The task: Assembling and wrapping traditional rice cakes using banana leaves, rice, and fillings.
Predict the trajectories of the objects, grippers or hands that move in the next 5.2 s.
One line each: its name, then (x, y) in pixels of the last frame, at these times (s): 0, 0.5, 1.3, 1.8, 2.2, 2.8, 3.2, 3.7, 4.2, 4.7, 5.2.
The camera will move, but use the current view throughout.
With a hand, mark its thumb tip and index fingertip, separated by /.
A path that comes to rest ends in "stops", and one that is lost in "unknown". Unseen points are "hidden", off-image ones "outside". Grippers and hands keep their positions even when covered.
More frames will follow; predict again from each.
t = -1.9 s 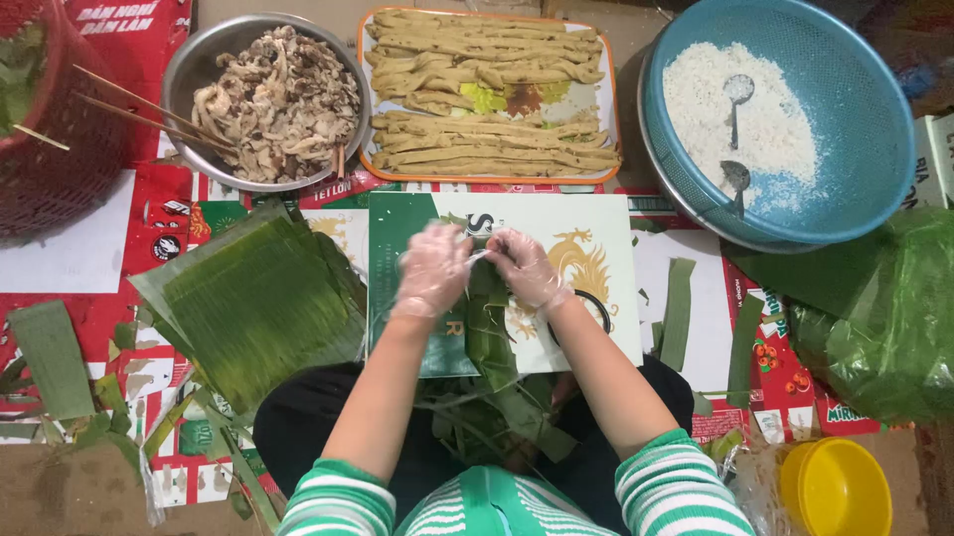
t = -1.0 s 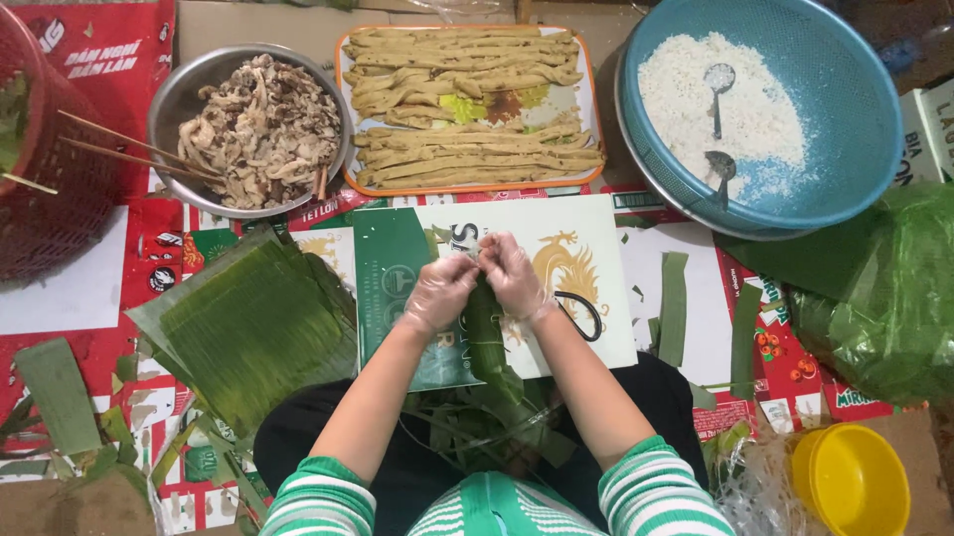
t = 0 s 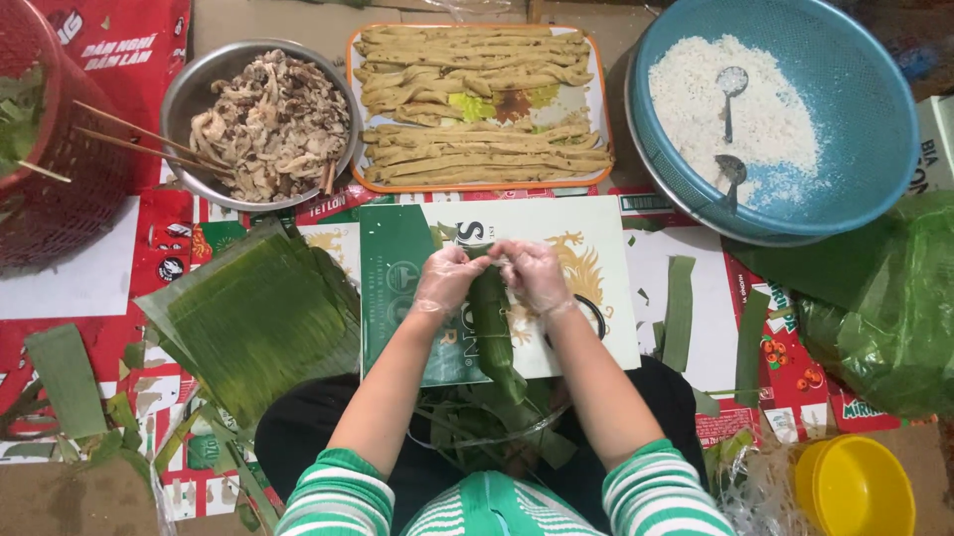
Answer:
black scissors: (583, 313) (583, 313) (583, 313) (583, 313) (583, 313) (583, 313) (583, 313) (583, 313) (583, 313) (546, 295) (558, 352)
white plastic tying string: (493, 261) (487, 268) (488, 263) (479, 262) (485, 249) (481, 261) (482, 269) (485, 281) (487, 264) (629, 433) (492, 461)
left hand: (487, 260)/(472, 268) (476, 268)/(463, 271) (479, 270)/(468, 274) (476, 271)/(458, 285) (480, 257)/(488, 257) (474, 268)/(479, 253) (478, 263)/(478, 261) (474, 266)/(480, 261) (471, 258)/(464, 253) (503, 263)/(485, 285) (485, 305)/(482, 319)
right hand: (507, 238)/(494, 253) (489, 233)/(499, 260) (487, 272)/(490, 278) (472, 270)/(474, 262) (477, 265)/(479, 262) (481, 263)/(482, 255) (485, 263)/(482, 256) (473, 257)/(480, 262) (491, 276)/(499, 280) (554, 319)/(566, 308) (550, 362)/(547, 357)

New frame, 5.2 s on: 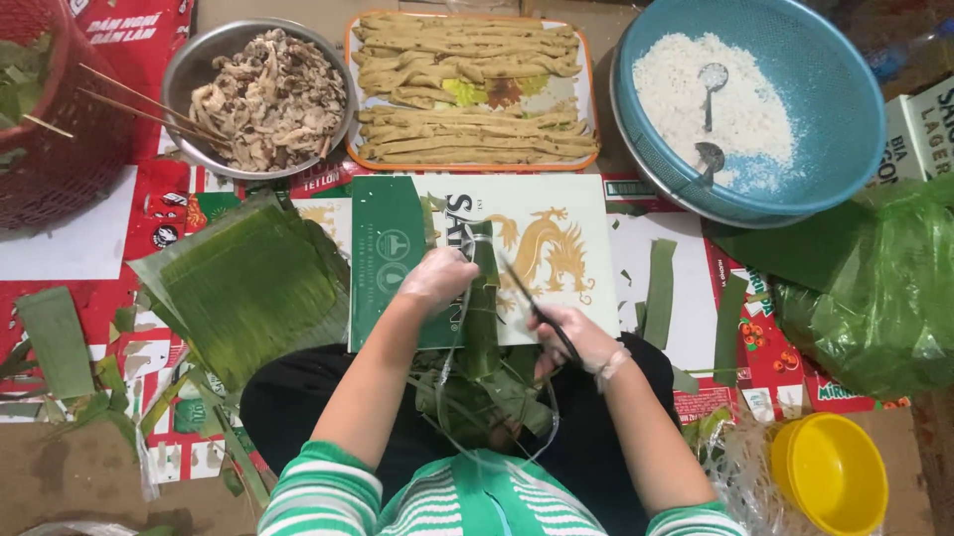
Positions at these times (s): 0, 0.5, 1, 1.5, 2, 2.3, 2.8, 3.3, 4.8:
banana-leaf wrapped rice cake roll: (481, 305) (482, 289) (492, 290) (474, 295) (461, 310) (461, 316) (458, 295) (461, 291) (474, 291)
black scissors: (538, 311) (544, 336) (607, 350) (519, 344) (501, 375) (502, 358) (553, 328) (513, 298) (515, 290)
left hand: (472, 274)/(468, 290) (420, 278)/(413, 229) (463, 318)/(507, 272) (485, 301)/(479, 257) (492, 314)/(465, 273) (496, 319)/(461, 277) (485, 310)/(475, 264) (496, 300)/(493, 275) (509, 315)/(505, 288)
right hand: (532, 326)/(530, 327) (531, 344)/(543, 351) (602, 362)/(596, 368) (522, 339)/(512, 349) (506, 370)/(505, 372) (514, 371)/(513, 369) (559, 383)/(581, 311) (536, 358)/(544, 266) (518, 344)/(541, 283)

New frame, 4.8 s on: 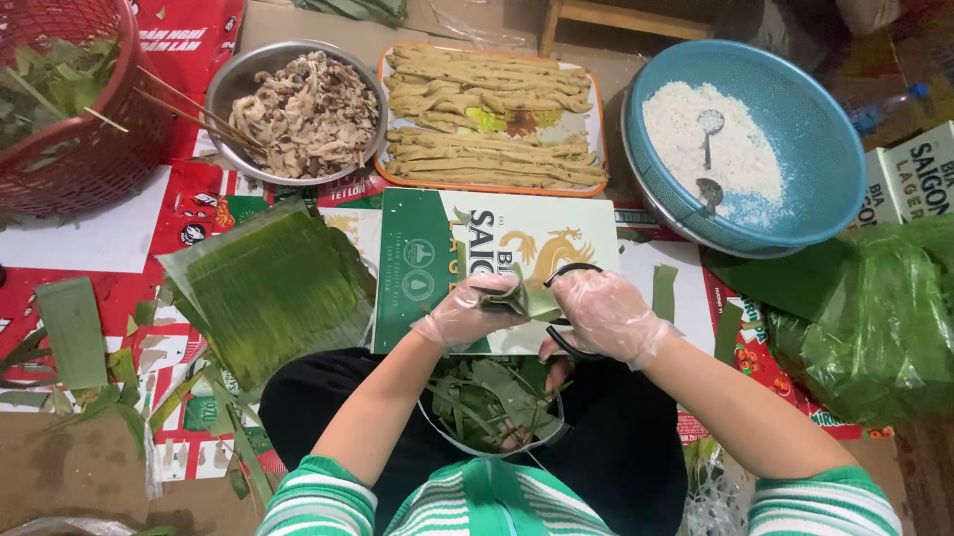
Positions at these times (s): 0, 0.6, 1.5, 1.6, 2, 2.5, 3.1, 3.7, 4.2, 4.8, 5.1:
banana-leaf wrapped rice cake roll: (496, 302) (486, 298) (494, 295) (488, 290) (500, 292) (505, 292) (501, 266) (499, 259) (488, 237) (486, 248) (491, 253)
left hand: (527, 327)/(525, 301) (511, 328)/(502, 271) (502, 319)/(499, 257) (500, 313)/(493, 246) (507, 306)/(502, 249) (506, 309)/(501, 261) (495, 264)/(504, 247) (490, 259)/(495, 240) (473, 228)/(471, 216) (473, 246)/(483, 225) (477, 245)/(485, 223)
right hand: (536, 355)/(559, 297) (570, 312)/(579, 293) (487, 314)/(498, 257) (506, 309)/(511, 249) (494, 313)/(498, 267) (503, 302)/(499, 269) (507, 261)/(494, 262) (502, 251)/(491, 250) (495, 232)/(496, 241) (488, 248)/(480, 249) (493, 259)/(482, 268)

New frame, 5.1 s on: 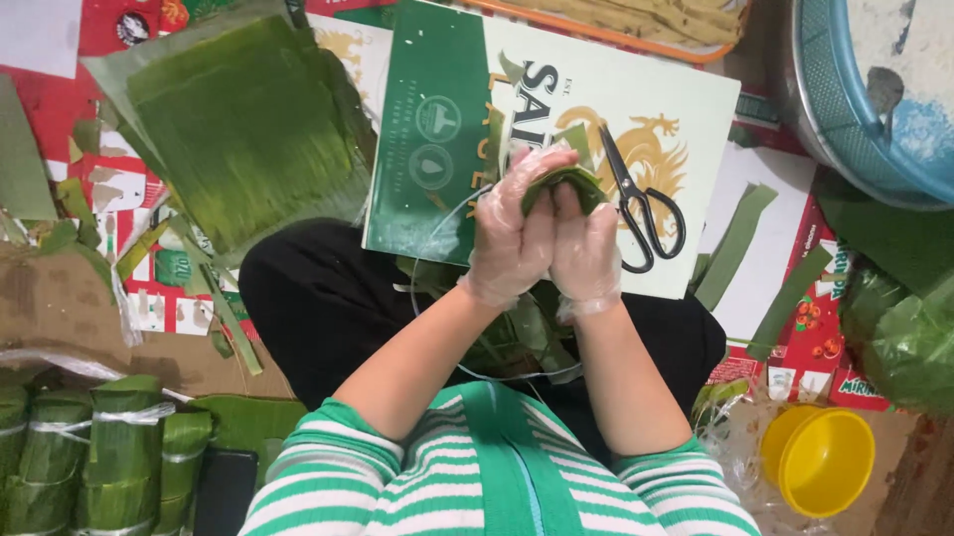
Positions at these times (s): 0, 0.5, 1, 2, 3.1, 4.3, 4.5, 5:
banana-leaf wrapped rice cake roll: (563, 191) (553, 193) (560, 198) (566, 203) (554, 212) (557, 215) (561, 214) (551, 217)
left hand: (550, 184)/(572, 155) (546, 208)/(521, 161) (541, 215)/(534, 174) (547, 226)/(541, 172) (539, 225)/(550, 179) (558, 219)/(561, 184) (561, 221)/(563, 185) (555, 229)/(549, 175)
right hand: (561, 193)/(541, 197) (548, 195)/(544, 202) (546, 209)/(545, 190) (556, 192)/(536, 218) (548, 226)/(542, 198) (585, 232)/(580, 226) (573, 228)/(585, 220) (552, 229)/(545, 195)

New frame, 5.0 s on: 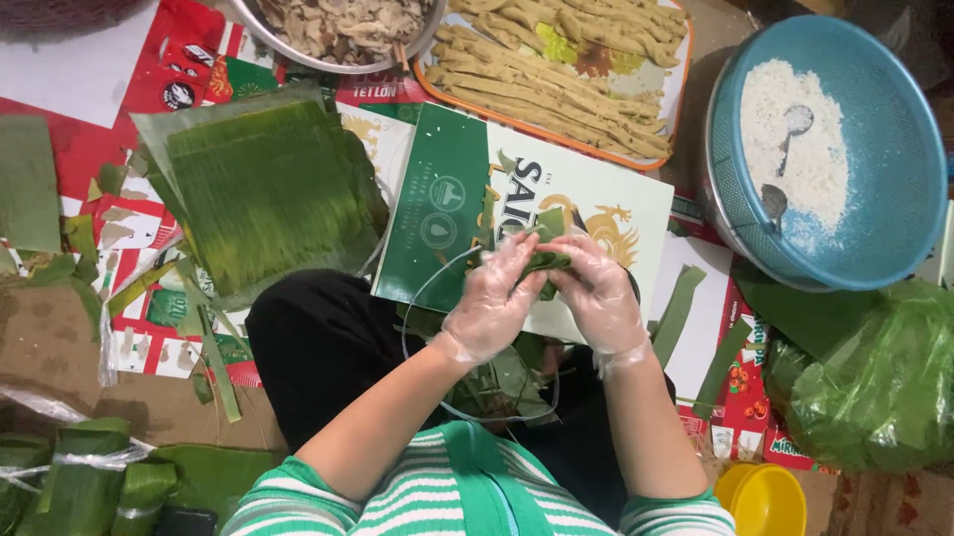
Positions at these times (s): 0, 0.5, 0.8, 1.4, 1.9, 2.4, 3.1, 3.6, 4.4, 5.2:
banana-leaf wrapped rice cake roll: (540, 265) (536, 271) (534, 276) (525, 276) (499, 280) (510, 286) (531, 302) (525, 286) (521, 292) (529, 299)
banana leaf strip: (678, 313) (678, 313) (678, 313) (678, 313) (678, 313) (689, 290) (554, 335) (545, 304) (531, 288) (533, 300)
left hand: (543, 275)/(539, 232) (532, 273)/(524, 242) (528, 275)/(525, 248) (512, 278)/(518, 243) (490, 272)/(493, 247) (503, 282)/(503, 248) (544, 312)/(544, 273) (540, 303)/(536, 264) (539, 330)/(515, 263) (529, 334)/(545, 266)
right hand: (540, 275)/(537, 246) (539, 273)/(534, 252) (537, 271)/(530, 255) (523, 300)/(524, 240) (569, 293)/(592, 247) (692, 289)/(700, 289) (557, 333)/(545, 298) (535, 321)/(529, 279) (567, 316)/(523, 265) (544, 305)/(520, 271)

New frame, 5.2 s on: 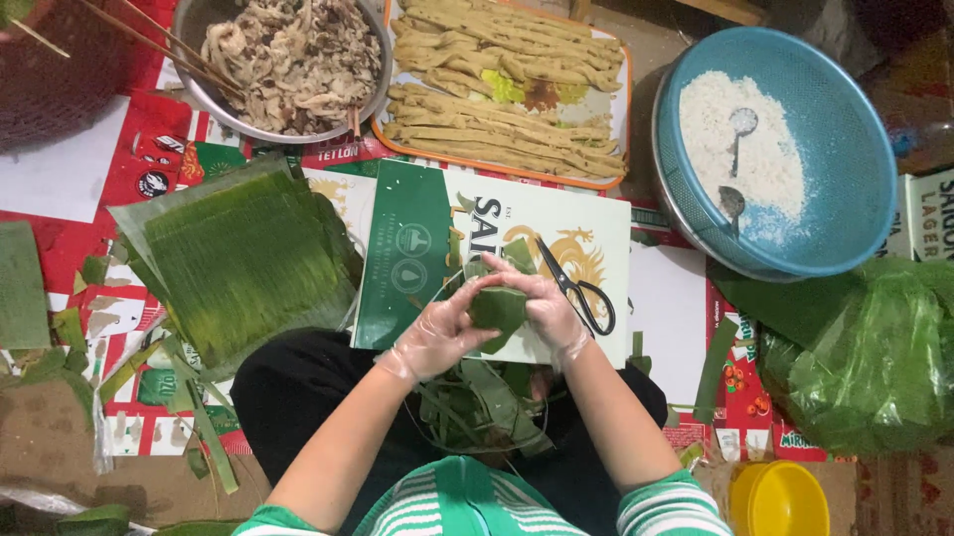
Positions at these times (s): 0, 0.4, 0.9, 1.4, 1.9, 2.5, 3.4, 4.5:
banana-leaf wrapped rice cake roll: (495, 307) (497, 303) (490, 298) (475, 304) (468, 314) (507, 314) (491, 303) (499, 307)
banana leaf strip: (499, 307) (503, 304) (495, 299) (477, 306) (465, 316) (508, 318) hidden hidden
narrow banana leaf strip: (714, 368) (714, 368) (714, 368) (714, 368) (704, 333) (584, 333) (498, 333) (494, 329)
left hand: (501, 340)/(503, 273) (497, 334)/(500, 276) (497, 333)/(496, 275) (471, 339)/(470, 281) (478, 332)/(466, 289) (512, 343)/(505, 288) (511, 307)/(492, 281) (509, 315)/(489, 285)
right hand: (511, 310)/(484, 282) (523, 323)/(524, 318) (546, 306)/(550, 309) (626, 396)/(625, 392) (700, 347)/(709, 353) (585, 305)/(575, 285) (500, 306)/(503, 285) (473, 320)/(495, 273)

